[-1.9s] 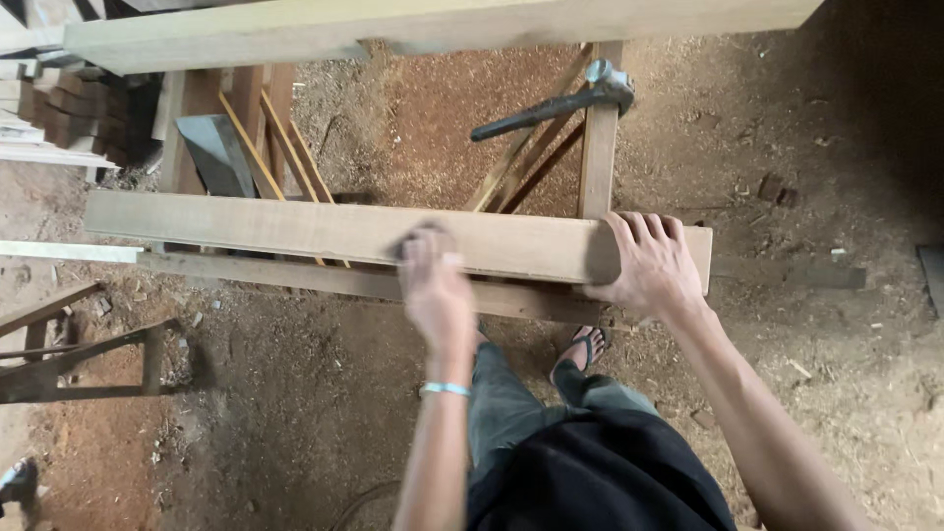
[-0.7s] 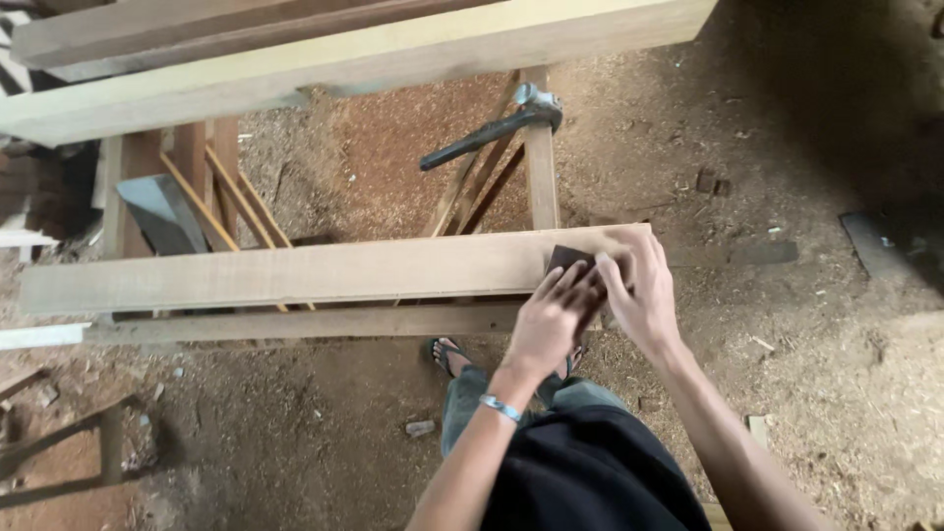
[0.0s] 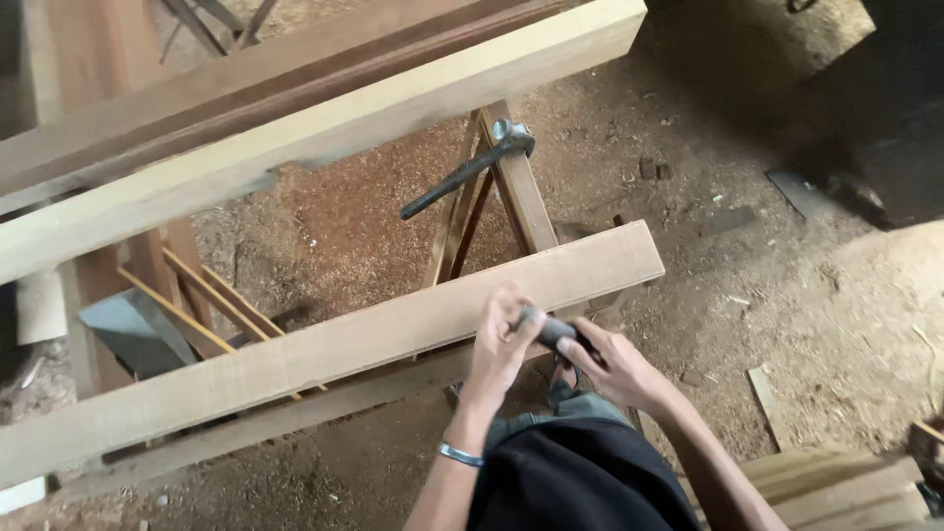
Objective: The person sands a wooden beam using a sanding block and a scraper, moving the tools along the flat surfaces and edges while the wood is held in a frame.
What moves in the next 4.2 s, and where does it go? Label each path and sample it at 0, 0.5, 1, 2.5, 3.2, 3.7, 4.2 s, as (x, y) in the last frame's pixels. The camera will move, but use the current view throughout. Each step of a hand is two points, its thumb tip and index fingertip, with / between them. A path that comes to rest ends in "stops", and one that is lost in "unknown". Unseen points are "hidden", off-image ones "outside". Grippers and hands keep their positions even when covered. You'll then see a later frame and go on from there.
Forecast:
dark folded sandpaper piece: (550, 330) (556, 320) (640, 280) (614, 270) (633, 277) (650, 273) (585, 299)
left hand: (537, 313)/(529, 293) (562, 303)/(553, 317) (537, 309)/(505, 236) (532, 307)/(507, 232) (524, 312)/(503, 232) (485, 318)/(456, 242) (485, 320)/(458, 246)
right hand: (558, 342)/(558, 332) (560, 349)/(589, 308) (623, 286)/(618, 306) (601, 288)/(601, 310) (601, 301)/(618, 311) (624, 288)/(632, 318) (593, 291)/(604, 313)

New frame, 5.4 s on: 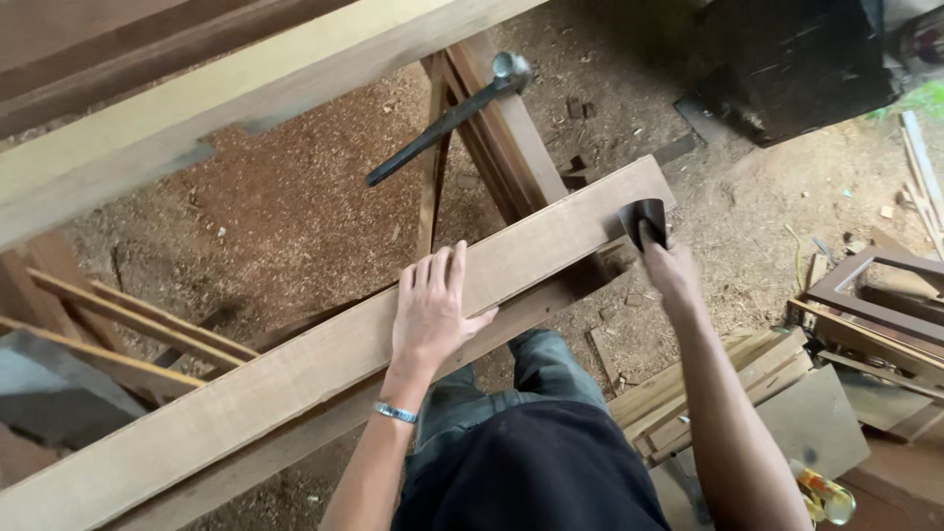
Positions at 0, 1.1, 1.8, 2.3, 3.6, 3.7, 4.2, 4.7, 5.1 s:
dark folded sandpaper piece: (645, 224) (573, 257) (579, 226) (572, 225) (603, 196) (561, 254) (620, 199) (601, 223) (595, 226)
right hand: (632, 236)/(632, 266) (590, 253)/(594, 229) (568, 251)/(600, 207) (571, 247)/(604, 206) (617, 203)/(614, 189) (598, 221)/(592, 207) (607, 212)/(620, 202) (605, 197)/(629, 227) (591, 199)/(622, 212)

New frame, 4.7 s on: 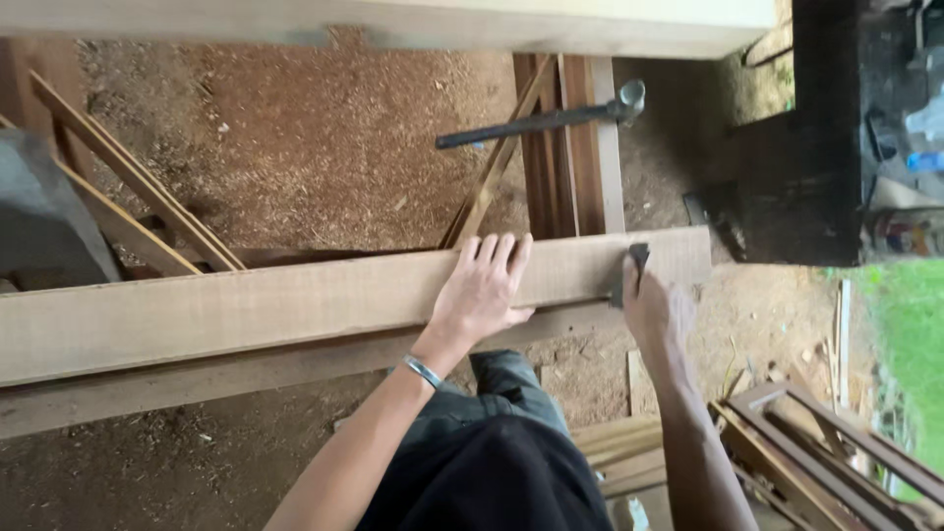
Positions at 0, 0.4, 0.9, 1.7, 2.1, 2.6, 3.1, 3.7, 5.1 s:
dark folded sandpaper piece: (630, 273) (626, 274) (640, 240) (652, 241) (646, 251) (637, 275) (685, 235) (679, 260) (709, 286)
right hand: (646, 252)/(650, 287) (635, 248)/(650, 271) (635, 246)/(646, 286) (644, 244)/(643, 288) (639, 245)/(646, 284) (648, 247)/(660, 284) (674, 227)/(683, 251) (687, 242)/(689, 270) (716, 264)/(707, 302)

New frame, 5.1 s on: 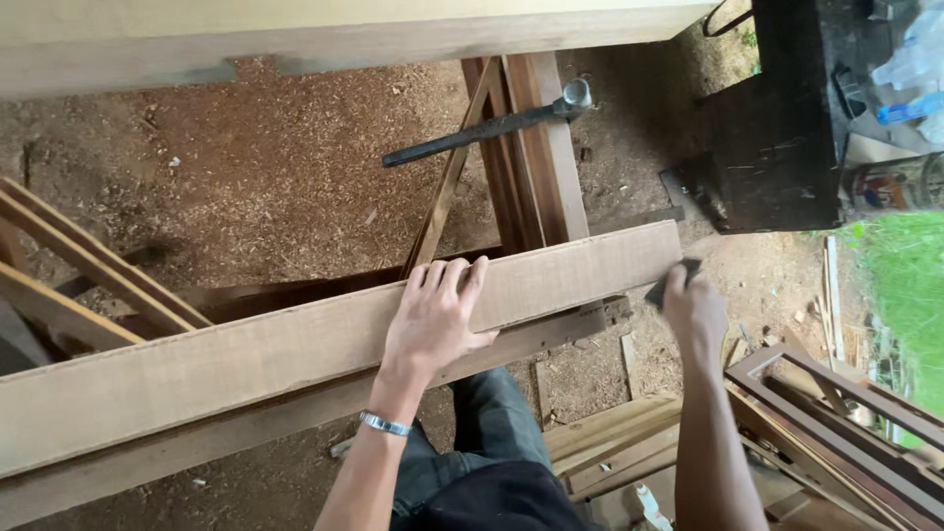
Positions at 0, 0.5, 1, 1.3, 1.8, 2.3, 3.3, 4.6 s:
dark folded sandpaper piece: (673, 282) (645, 256) (629, 246) (628, 236) (618, 246) (595, 291) (565, 262) (559, 293)
right hand: (677, 260)/(674, 297) (642, 245)/(650, 279) (613, 247)/(628, 287) (605, 245)/(621, 278) (605, 251)/(621, 292) (596, 261)/(617, 295) (557, 267)/(586, 307) (571, 261)/(583, 272)

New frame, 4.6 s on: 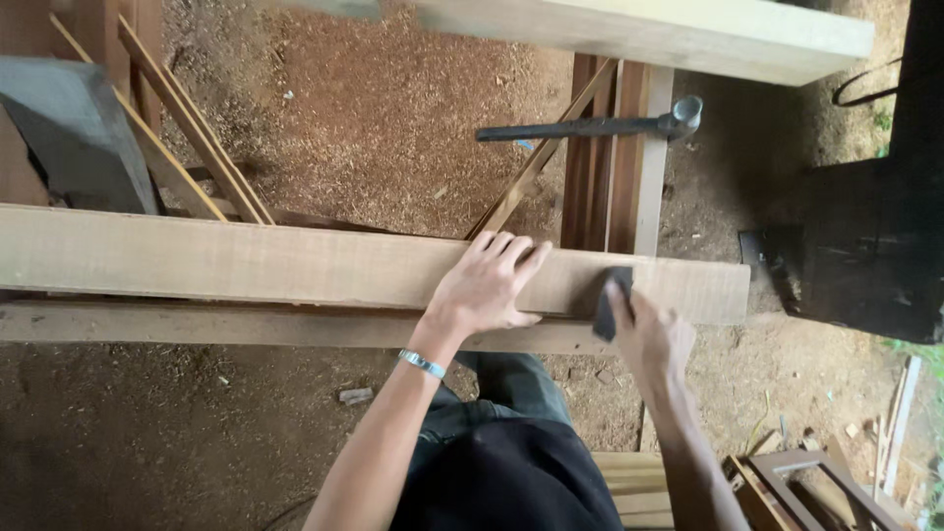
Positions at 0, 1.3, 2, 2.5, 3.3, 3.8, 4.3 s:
dark folded sandpaper piece: (612, 299) (602, 304) (615, 280) (601, 299) (618, 294) (672, 280) (665, 282)
left hand: (537, 323)/(546, 239) (476, 317)/(465, 224) (465, 322)/(448, 232) stops
right hand: (635, 270)/(642, 287) (614, 278)/(626, 301) (623, 274)/(629, 289) (609, 280)/(621, 291) (619, 279)/(627, 310) (657, 270)/(659, 298) (651, 274)/(658, 301)

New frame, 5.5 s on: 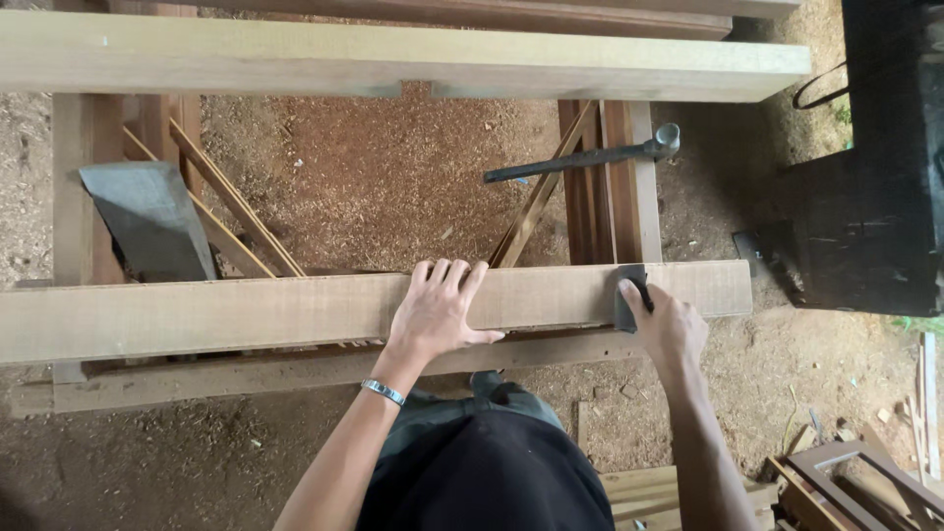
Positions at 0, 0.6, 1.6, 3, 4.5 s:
dark folded sandpaper piece: (631, 295) (628, 289) (621, 283) (487, 304) (356, 295)
left hand: (501, 342)/(479, 262) (498, 344)/(477, 263) (500, 344)/(477, 263) (489, 324)/(485, 340) (376, 302)/(351, 270)
right hand: (620, 291)/(640, 311) (621, 306)/(633, 297) (603, 295)/(608, 278) (591, 304)/(587, 280) (622, 235)/(618, 236)

